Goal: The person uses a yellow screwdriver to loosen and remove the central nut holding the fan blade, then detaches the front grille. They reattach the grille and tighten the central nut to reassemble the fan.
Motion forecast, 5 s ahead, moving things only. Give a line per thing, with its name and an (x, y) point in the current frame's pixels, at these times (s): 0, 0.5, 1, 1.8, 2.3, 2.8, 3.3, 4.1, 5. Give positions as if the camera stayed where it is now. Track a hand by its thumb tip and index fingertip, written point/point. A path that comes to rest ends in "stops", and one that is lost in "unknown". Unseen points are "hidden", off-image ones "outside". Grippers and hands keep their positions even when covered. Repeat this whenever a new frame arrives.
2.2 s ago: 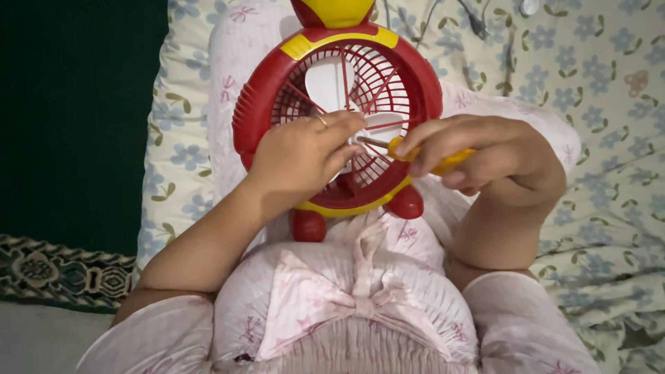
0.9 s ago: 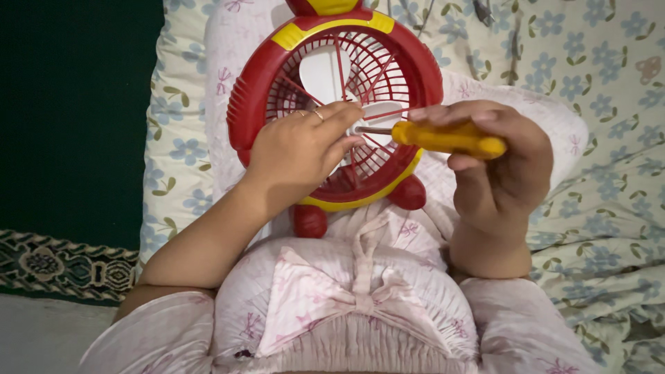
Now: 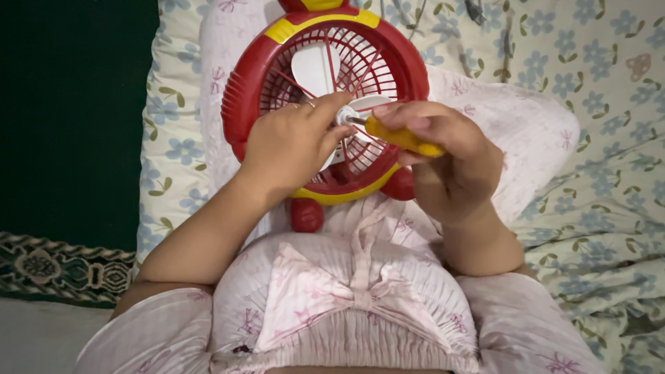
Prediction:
red and yellow Iron Man fan: (327, 103) (326, 108) (338, 80) (332, 80) (338, 93) (344, 97) (341, 100) stops
yellow-handled screwdriver: (392, 132) (506, 100) (463, 12) (458, 36) stops
small white round cap nut: outside outside outside (460, 32) (419, 64) (396, 78) (391, 87) stops
left hand: (351, 132)/(346, 97) (352, 135)/(347, 100) (361, 106)/(352, 78) (354, 106)/(346, 80) (360, 117)/(353, 92) (358, 109)/(365, 96) (357, 108)/(362, 100) (358, 107)/(361, 100) (353, 110)/(360, 104)
right hand: (409, 144)/(421, 123) (588, 111)/(619, 76) outside outside (440, 61)/(449, 59) (417, 74)/(411, 71) (405, 82)/(390, 68) (398, 89)/(384, 71) (402, 87)/(387, 71)

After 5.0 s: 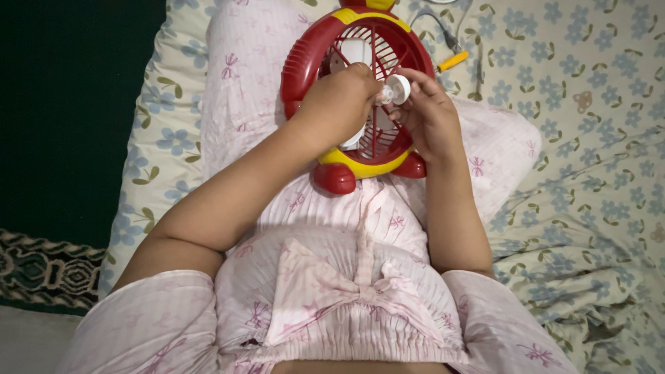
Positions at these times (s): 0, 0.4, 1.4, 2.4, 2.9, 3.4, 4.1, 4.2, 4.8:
red and yellow Iron Man fan: (361, 90) (359, 91) (362, 91) (359, 84) (364, 89) (367, 89) (379, 106) (381, 104) (384, 99)
small white round cap nut: (397, 89) (396, 89) (389, 93) (409, 74) (448, 44) stops
round white fan grille: outside outside outside outside outside outside (479, 35) (441, 63) (414, 92)
left hand: (373, 98)/(378, 95) (375, 97)/(377, 94) (369, 100)/(373, 98) (374, 118)/(370, 82) (373, 117)/(372, 88) (367, 119)/(369, 86) (338, 115)/(341, 83) (330, 110)/(343, 85) (346, 117)/(339, 93)
right hand: (414, 86)/(401, 72) (411, 91)/(401, 73) (384, 107)/(388, 72) (412, 68)/(419, 48) (421, 12)/(429, 4) outside (526, 42)/(510, 42) (493, 59)/(476, 62) (457, 115)/(453, 100)

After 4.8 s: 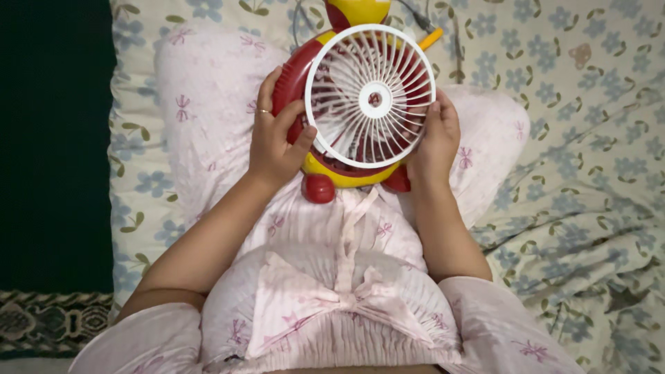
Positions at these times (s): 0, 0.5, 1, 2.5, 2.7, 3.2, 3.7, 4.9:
left hand: (317, 129)/(309, 104) (321, 126)/(308, 101) (323, 125)/(310, 97) (319, 118)/(309, 101) (315, 116)/(310, 104) (322, 121)/(311, 97) (316, 114)/(296, 70) (348, 82)/(329, 35)
right hand: (436, 98)/(430, 83) (425, 118)/(423, 107) (418, 125)/(420, 114) (421, 77)/(425, 59) (440, 71)/(434, 58) (426, 75)/(416, 64) (417, 82)/(412, 71) (423, 79)/(408, 74)

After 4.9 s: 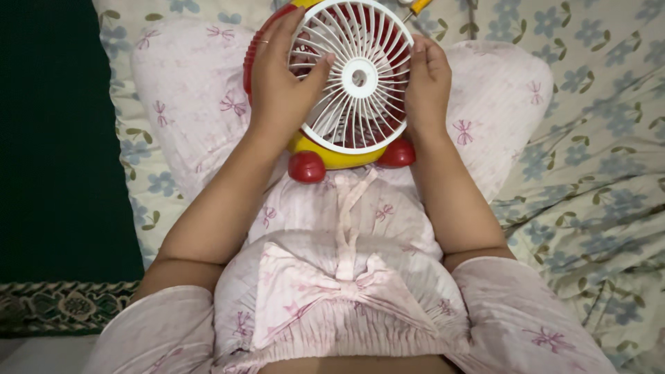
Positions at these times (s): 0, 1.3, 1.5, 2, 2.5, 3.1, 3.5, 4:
round white fan grille: (356, 77) (353, 74) (351, 75) (301, 35) (293, 36) (329, 62) (340, 68) (346, 73)
left hand: (327, 57)/(297, 6) (321, 55)/(299, 21) (319, 56)/(277, 5) (221, 32)/(245, 22) (219, 34)/(240, 25) (246, 39)/(249, 20) (298, 48)/(272, 15) (318, 63)/(279, 20)
right hand: (420, 40)/(403, 36) (420, 37)/(402, 36) (422, 31)/(405, 27) (380, 65)/(372, 54) (341, 93)/(345, 69) (391, 60)/(381, 48) (408, 49)/(408, 28) (411, 54)/(410, 41)

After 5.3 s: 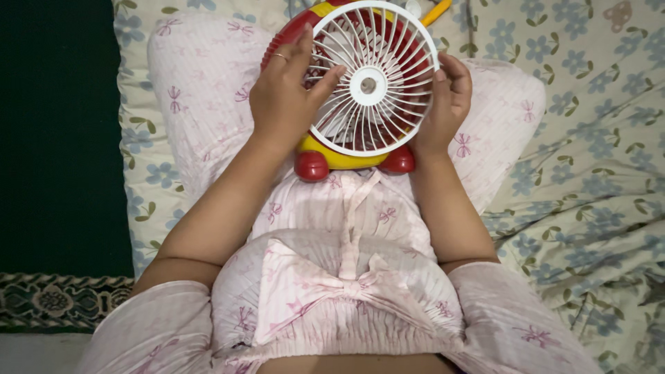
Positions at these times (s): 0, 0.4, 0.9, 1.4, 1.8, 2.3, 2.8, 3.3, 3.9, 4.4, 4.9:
red and yellow Iron Man fan: (343, 83) (343, 83) (345, 84) (345, 83) (343, 85) (338, 87) (341, 102) (349, 95) (358, 79) (353, 74) (354, 74)
yellow-handled screwdriver: (427, 20) (427, 20) (427, 20) (427, 20) (427, 20) (427, 20) (427, 20) outside (482, 78) (436, 115) (418, 119)
round white fan grille: (369, 82) (366, 84) (365, 82) (335, 45) outside outside outside outside outside outside hidden
left hand: (341, 74)/(308, 27) (342, 74)/(314, 29) (331, 66)/(312, 24) (259, 41)/(255, 17) outside outside (303, 54)/(315, 17) (306, 44)/(314, 5) (310, 47)/(312, 4) (306, 50)/(309, 9) (305, 55)/(308, 15)
right hand: (435, 72)/(439, 58) (433, 65)/(434, 49) (424, 64)/(422, 46) (426, 65)/(422, 42) (356, 106)/(362, 82) (351, 106)/(356, 81) outside outside (508, 77)/(542, 68) (447, 128)/(484, 111) (433, 129)/(444, 110)

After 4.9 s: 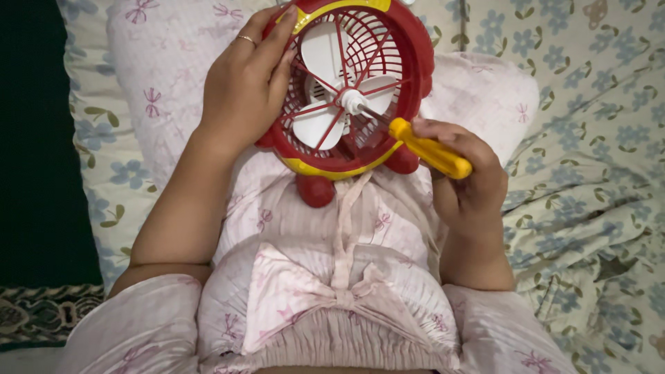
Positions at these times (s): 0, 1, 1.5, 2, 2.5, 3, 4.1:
yellow-handled screwdriver: (412, 137) (404, 133) (412, 115) (388, 143) (408, 124) (409, 118) (403, 123)
right hand: (430, 152)/(445, 136) (413, 145)/(436, 130) (424, 126)/(450, 98) (402, 170)/(399, 170) (414, 134)/(440, 113) (416, 127)/(447, 106) (399, 142)/(427, 127)

